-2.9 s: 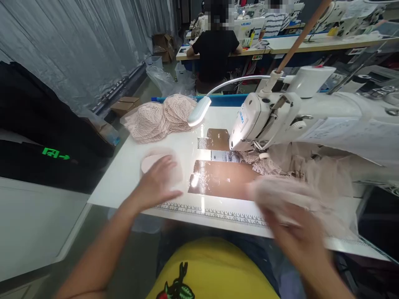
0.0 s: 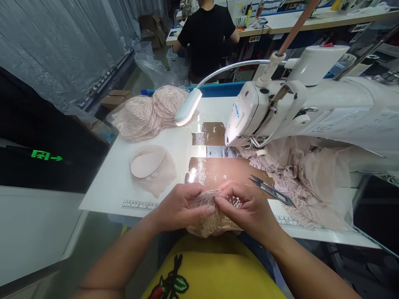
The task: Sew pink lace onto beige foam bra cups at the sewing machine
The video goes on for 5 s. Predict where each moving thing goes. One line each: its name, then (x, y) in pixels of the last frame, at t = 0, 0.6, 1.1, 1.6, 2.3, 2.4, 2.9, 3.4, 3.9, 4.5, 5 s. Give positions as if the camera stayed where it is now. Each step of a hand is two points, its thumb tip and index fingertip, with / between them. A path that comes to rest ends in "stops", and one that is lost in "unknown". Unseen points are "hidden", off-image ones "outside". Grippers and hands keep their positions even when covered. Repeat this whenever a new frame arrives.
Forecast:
foam bra cup with pink lace: (211, 218) (218, 213) (176, 160) (205, 158) (208, 149) (209, 149) (207, 149) (213, 179) (214, 191) (211, 181) (206, 162)
left hand: (213, 209)/(213, 203) (217, 195)/(219, 199) (170, 139)/(168, 142) (226, 174)/(222, 176) (226, 159)/(228, 157) (226, 158)/(228, 157) (221, 156)/(225, 150) (206, 183)/(220, 188) (226, 172)/(229, 163) (218, 169)/(228, 156) (224, 173)/(225, 171)
right hand: (218, 197)/(225, 208) (224, 194)/(232, 203) (256, 174)/(255, 180) (237, 169)/(228, 171) (239, 165)/(227, 158) (239, 165)/(227, 157) (240, 166)/(227, 159) (240, 165)/(229, 162) (237, 171)/(228, 165) (238, 168)/(229, 162) (246, 169)/(233, 168)

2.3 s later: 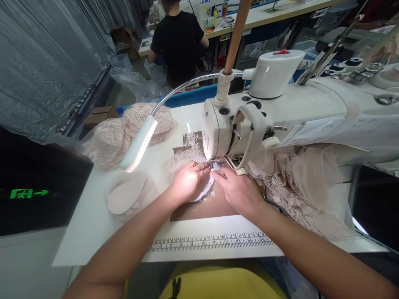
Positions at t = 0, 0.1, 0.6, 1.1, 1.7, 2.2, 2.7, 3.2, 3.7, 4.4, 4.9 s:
foam bra cup with pink lace: (190, 166) (191, 166) (190, 166) (198, 203) (203, 215) (199, 203) (189, 183) (186, 182) (187, 181) (188, 180) (188, 185)
left hand: (210, 175)/(213, 171) (209, 175)/(213, 170) (205, 173)/(208, 163) (190, 210)/(206, 214) (211, 192)/(214, 179) (204, 188)/(212, 170) (209, 195)/(210, 191) (203, 193)/(202, 198) (209, 204)/(214, 197) (211, 206)/(216, 199) (207, 187)/(212, 179)
right hand: (225, 179)/(212, 172) (225, 179)/(212, 172) (226, 180)/(212, 173) (225, 181)/(213, 178) (224, 186)/(215, 179) (225, 183)/(214, 176) (231, 184)/(220, 183) (223, 203)/(212, 197) (228, 206)/(216, 200) (230, 202)/(216, 197) (227, 201)/(218, 200)

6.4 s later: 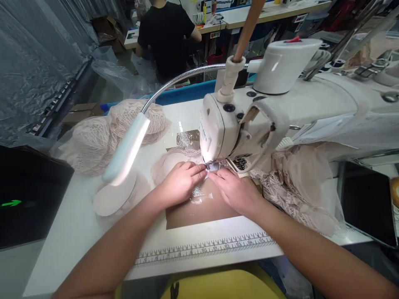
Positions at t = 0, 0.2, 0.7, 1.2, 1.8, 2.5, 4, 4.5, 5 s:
foam bra cup with pink lace: (178, 164) (178, 163) (178, 165) (192, 194) (194, 196) (193, 193) (189, 178) stops
left hand: (197, 182)/(208, 172) (195, 178)/(207, 168) (194, 175)/(205, 165) (193, 182)/(191, 181) (207, 194)/(209, 178) (206, 188)/(209, 173) (193, 179)/(191, 169) (188, 180)/(190, 174) (188, 181)/(188, 179)
right hand: (220, 180)/(208, 173) (221, 179)/(208, 171) (220, 179)/(208, 173) (221, 178)/(213, 174) (219, 183)/(209, 178) (219, 180)/(210, 175) (213, 192)/(211, 192) (226, 181)/(218, 181) (225, 182)/(216, 183)

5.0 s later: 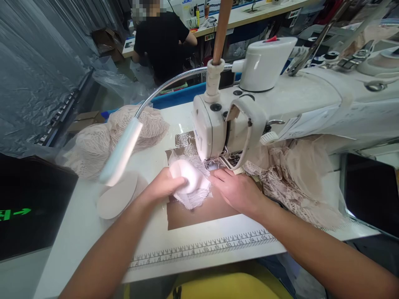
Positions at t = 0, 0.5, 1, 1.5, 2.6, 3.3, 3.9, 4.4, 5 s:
foam bra cup with pink lace: (190, 179) (190, 179) (189, 178) (189, 178) (188, 175) (186, 171) (184, 168) (186, 168) (187, 173)
left hand: (187, 182)/(187, 179) (186, 181)/(187, 181) (186, 181)/(186, 181) (185, 181)/(187, 178) (186, 178)/(180, 181) (183, 177)/(175, 185) (174, 205)/(151, 211) (189, 189)/(192, 185) (193, 209)/(201, 202)
right hand: (224, 180)/(216, 182) (218, 181)/(206, 174) (220, 179)/(211, 176) (226, 175)/(214, 174) (220, 179)/(207, 172) (220, 183)/(207, 176) (222, 178)/(209, 171) (213, 191)/(202, 187) (217, 185)/(206, 182)

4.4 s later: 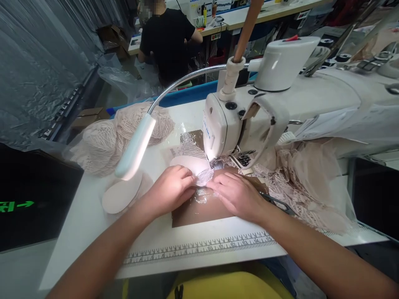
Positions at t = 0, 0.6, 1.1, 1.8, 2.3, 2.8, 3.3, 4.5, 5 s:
left hand: (195, 187)/(197, 183) (198, 207)/(206, 201) (209, 181)/(212, 178) (210, 183)/(213, 170) (207, 188)/(210, 185) (207, 190)/(208, 188) (208, 184)/(212, 177) (210, 195)/(213, 193) (208, 187)/(214, 179)
right hand: (218, 190)/(207, 186) (223, 185)/(212, 181) (224, 186)/(213, 184) (223, 179)/(213, 173) (227, 181)/(217, 180) (222, 186)/(212, 183) (223, 187)/(216, 187) (224, 182)/(213, 178) (223, 180)/(212, 174)

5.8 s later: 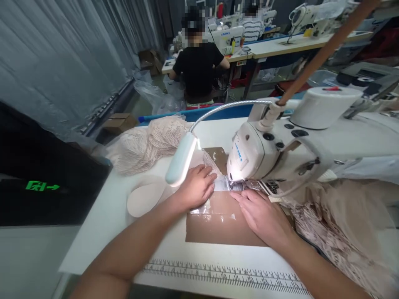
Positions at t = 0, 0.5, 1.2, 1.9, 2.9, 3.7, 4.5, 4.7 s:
foam bra cup with pink lace: (203, 166) (194, 171) (189, 166) stops
foam bra cup with pink lace: (147, 198) (147, 198) (209, 251) (220, 221) (219, 220) (212, 216) (210, 213) (209, 213)
left hand: (214, 185)/(218, 177) (186, 181)/(187, 165) (210, 236)/(215, 220) (216, 186)/(220, 185) (232, 205)/(234, 189) (231, 205)/(234, 198) (227, 205)/(236, 197) (229, 209)/(238, 200)
right hand: (244, 201)/(231, 193) (242, 202)/(231, 194) (247, 211)/(238, 208) (238, 209)/(232, 202) (240, 202)/(235, 194) (247, 204)/(237, 204) (251, 200)/(237, 196) (250, 199)/(238, 197)

